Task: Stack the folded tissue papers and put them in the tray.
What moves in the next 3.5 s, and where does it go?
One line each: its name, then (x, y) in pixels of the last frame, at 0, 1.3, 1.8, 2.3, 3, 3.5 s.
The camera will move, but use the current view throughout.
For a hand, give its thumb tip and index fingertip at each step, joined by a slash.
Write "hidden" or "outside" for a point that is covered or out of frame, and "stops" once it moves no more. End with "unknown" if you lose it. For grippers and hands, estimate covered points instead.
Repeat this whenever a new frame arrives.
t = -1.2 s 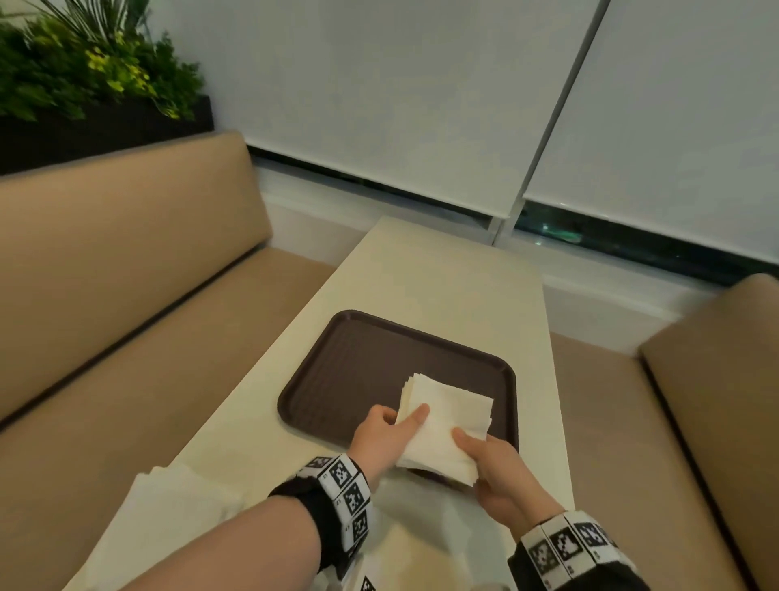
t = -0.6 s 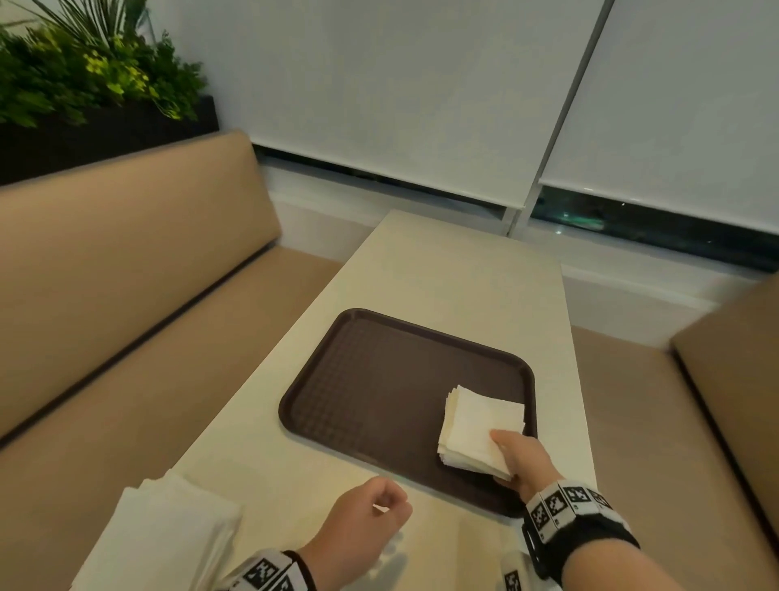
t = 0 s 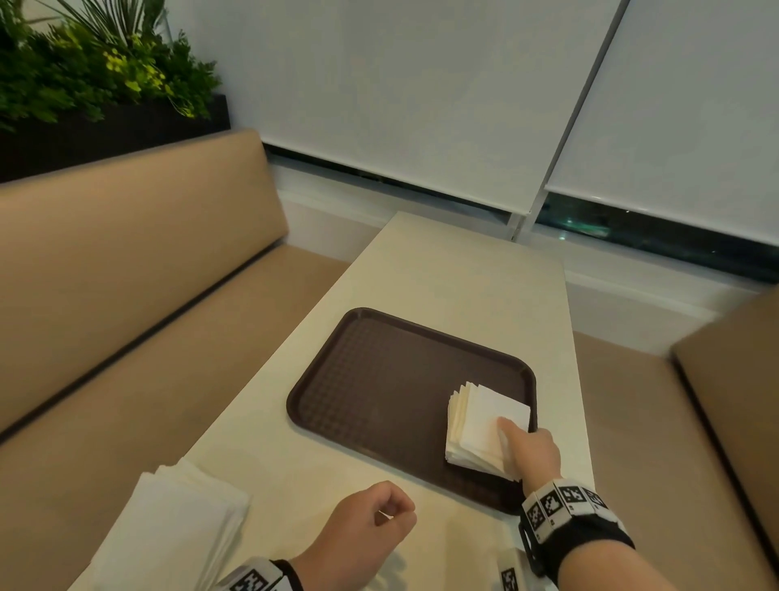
stack of folded white tissues: (170, 532) (170, 532) (176, 541) (277, 442) (390, 395) (392, 396)
left hand: (412, 512)/(411, 516) (185, 505)/(140, 474) (192, 529)/(169, 503) (256, 431)/(253, 416) (380, 384)/(362, 380) (383, 384)/(348, 373)
right hand: (501, 423)/(528, 434) (175, 550)/(226, 561) (160, 549)/(173, 559) (285, 446)/(304, 434) (386, 567)/(394, 532) (377, 566)/(378, 541)

